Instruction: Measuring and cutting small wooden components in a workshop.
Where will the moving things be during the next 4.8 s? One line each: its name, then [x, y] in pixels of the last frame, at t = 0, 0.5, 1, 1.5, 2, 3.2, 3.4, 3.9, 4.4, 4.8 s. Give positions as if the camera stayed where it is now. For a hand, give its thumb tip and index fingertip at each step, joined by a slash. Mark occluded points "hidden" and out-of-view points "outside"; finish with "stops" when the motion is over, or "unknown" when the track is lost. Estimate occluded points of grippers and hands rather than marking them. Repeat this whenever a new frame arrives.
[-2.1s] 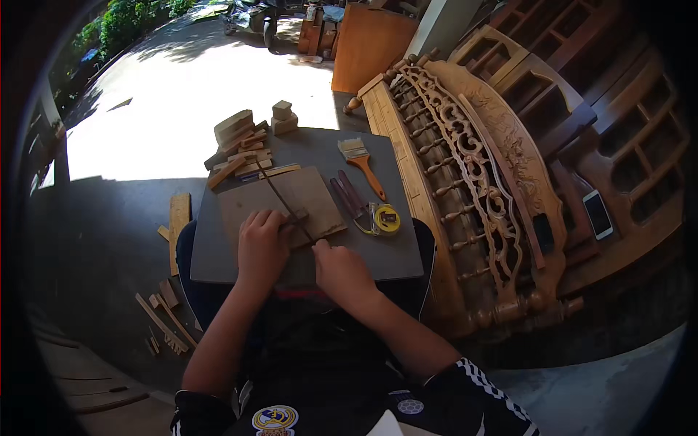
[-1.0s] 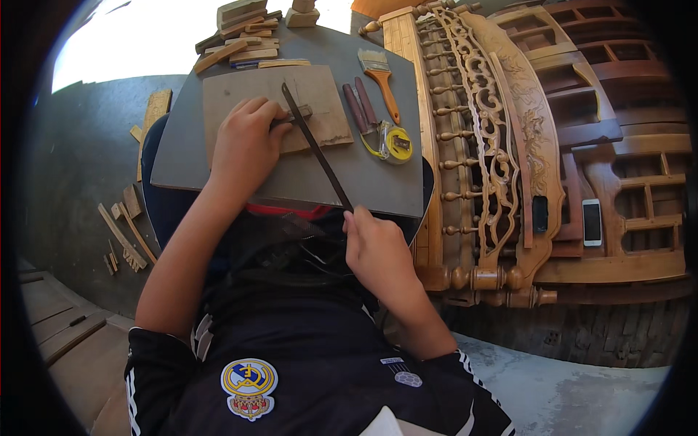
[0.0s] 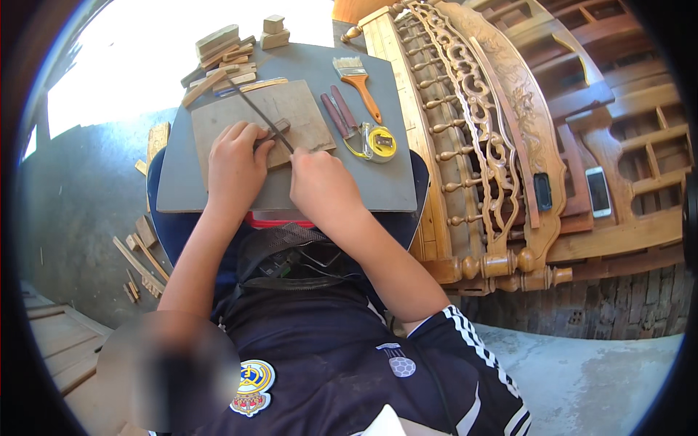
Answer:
dark hacksaw blade: [265, 119] [301, 167] [294, 157] [263, 122] [272, 133] [288, 152] [265, 123] [278, 124] [311, 169] [267, 112]
right hand: [295, 163]/[303, 168] [336, 223]/[344, 231] [325, 214]/[335, 221] [291, 167]/[299, 174] [304, 182]/[314, 189] [323, 209]/[332, 214] [295, 171]/[299, 172] [304, 170]/[314, 176] [342, 225]/[351, 232] [293, 155]/[300, 158]

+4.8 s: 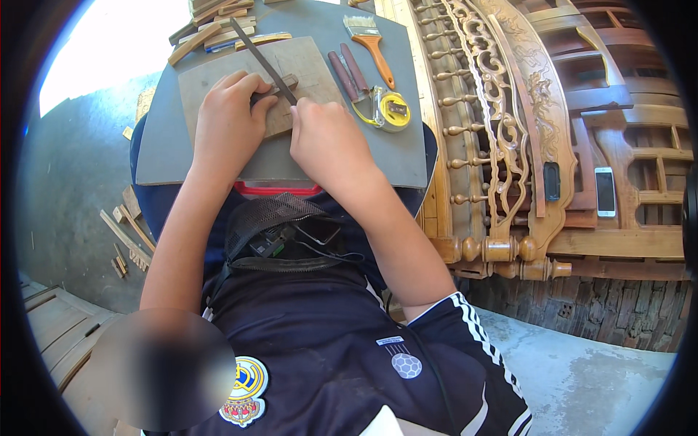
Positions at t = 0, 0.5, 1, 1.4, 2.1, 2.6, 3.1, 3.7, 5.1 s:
dark hacksaw blade: [269, 69] [295, 107] [301, 122] [271, 76] [295, 108] [304, 132] [270, 74] [317, 127] [316, 123]
right hand: [296, 118]/[303, 122] [326, 166]/[337, 175] [332, 191]/[342, 198] [300, 138]/[299, 135] [329, 162]/[334, 171] [345, 217]/[347, 212] [298, 141]/[299, 137] [360, 195]/[366, 194] [364, 198]/[355, 159]

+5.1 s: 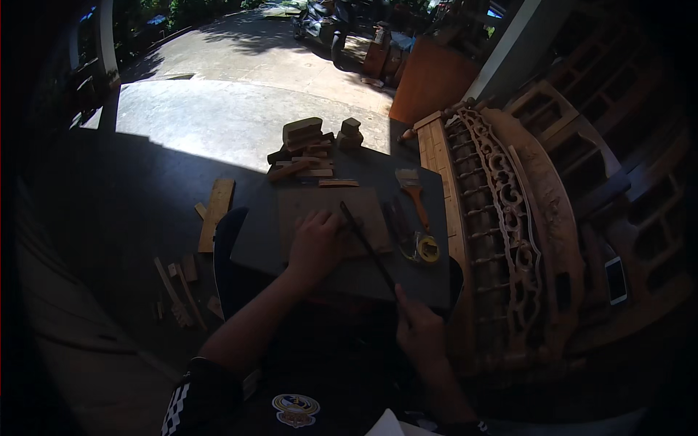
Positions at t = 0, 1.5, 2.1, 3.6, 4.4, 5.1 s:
dark hacksaw blade: [373, 255] [359, 212] [357, 222] [366, 236] [405, 267] [345, 252]
small dark wooden block: [349, 225] [368, 239] [365, 238] [364, 233] [313, 210] [332, 239]
left hand: [344, 232]/[339, 228] [358, 247]/[355, 241] [353, 245]/[350, 239] [352, 237]/[347, 230] [302, 225]/[299, 214] [354, 281]/[352, 268]
right hand: [402, 313]/[398, 283] [376, 270]/[374, 237] [377, 282]/[374, 249] [387, 303]/[385, 267] [415, 322]/[421, 298] [390, 320]/[392, 281]

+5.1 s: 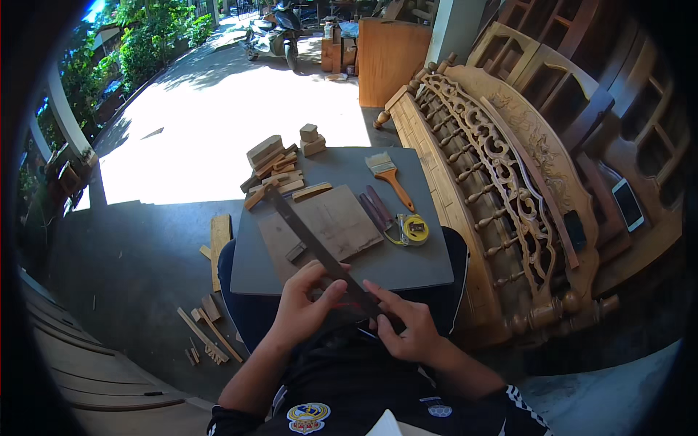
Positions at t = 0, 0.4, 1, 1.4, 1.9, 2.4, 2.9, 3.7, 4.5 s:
dark hacksaw blade: [324, 256] [280, 275] [292, 278] [312, 277] [308, 278] [304, 274] [303, 273] [300, 274] [297, 292]
curled reddish-brown sandpaper: [375, 208] [375, 208] [373, 205] [361, 258] [368, 267] [364, 290] [361, 291] [347, 290] [349, 297]
left hand: [341, 281]/[337, 269] [296, 263]/[301, 257] [309, 276]/[306, 271] [313, 271]/[309, 277] [315, 272]/[312, 278] [314, 269]/[310, 275] [310, 269]/[307, 272] [327, 285]/[324, 264] [339, 303]/[347, 285]
right hand: [387, 311]/[376, 273] [361, 234]/[363, 203] [381, 215]/[382, 197] [385, 258]/[379, 244] [399, 262]/[392, 258] [389, 274]/[384, 289] [386, 287]/[379, 284] [376, 298]/[369, 281] [372, 299]/[371, 287]

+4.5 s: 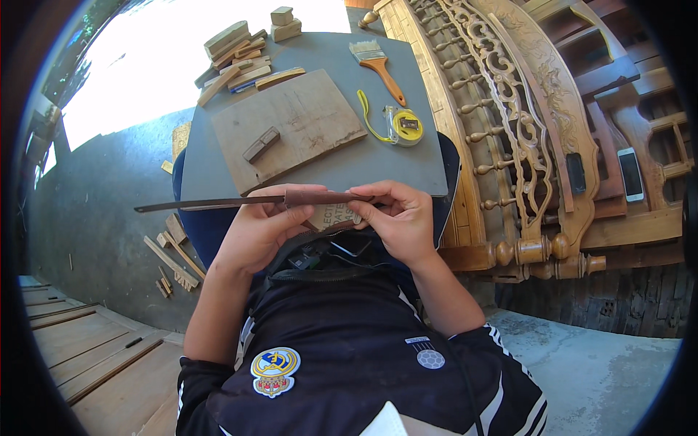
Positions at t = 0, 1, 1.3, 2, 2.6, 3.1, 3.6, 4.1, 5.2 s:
dark hacksaw blade: [260, 199] [254, 162] [254, 161] [254, 159] [255, 153] [283, 145] [288, 134] [288, 136] [314, 166]
small dark wooden block: [261, 144] [261, 144] [261, 144] [261, 144] [261, 144] [257, 145] [281, 137] stops
curled reddish-brown sandpaper: [325, 206] [313, 203] [316, 206] [319, 202] [333, 214] [328, 191] [326, 170] [328, 171] [361, 213]
left hand: [311, 213]/[322, 189] [314, 202]/[310, 171] [316, 206]/[315, 185] [309, 193]/[311, 168] [334, 226]/[332, 199] [261, 153]/[255, 144] [285, 147]/[278, 140] [281, 147]/[274, 139] [280, 149]/[272, 143]
right hand: [351, 207]/[351, 192] [333, 222]/[340, 212] [336, 224]/[332, 210] [336, 222]/[339, 198] [327, 229]/[315, 208] [333, 204]/[332, 183] [337, 192]/[330, 168] [339, 189]/[333, 165] [372, 229]/[366, 212]

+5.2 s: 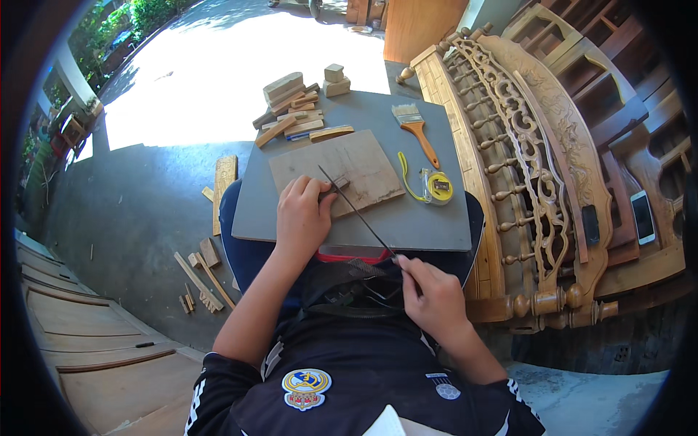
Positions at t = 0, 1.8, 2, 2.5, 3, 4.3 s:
dark hacksaw blade: [360, 216] [444, 78] [349, 172] [422, 118] [412, 143] [352, 183]
small dark wooden block: [335, 186] [294, 184] [277, 177] [285, 181] stops
curled reddish-brown sandpaper: [397, 261] [459, 130] [402, 202] [453, 152] [453, 184] [402, 205]
orange-handled paintbrush: [414, 129] [415, 118] [350, 205] [413, 150] [413, 182] [367, 211]
left hand: [329, 196]/[323, 190] [295, 190]/[290, 178] [278, 180]/[272, 174] [285, 182]/[279, 174] stops
right hand: [405, 276]/[401, 259] [432, 147]/[438, 144] [396, 213]/[394, 207] [438, 168]/[441, 170] [439, 198]/[446, 201] [394, 219]/[409, 211]

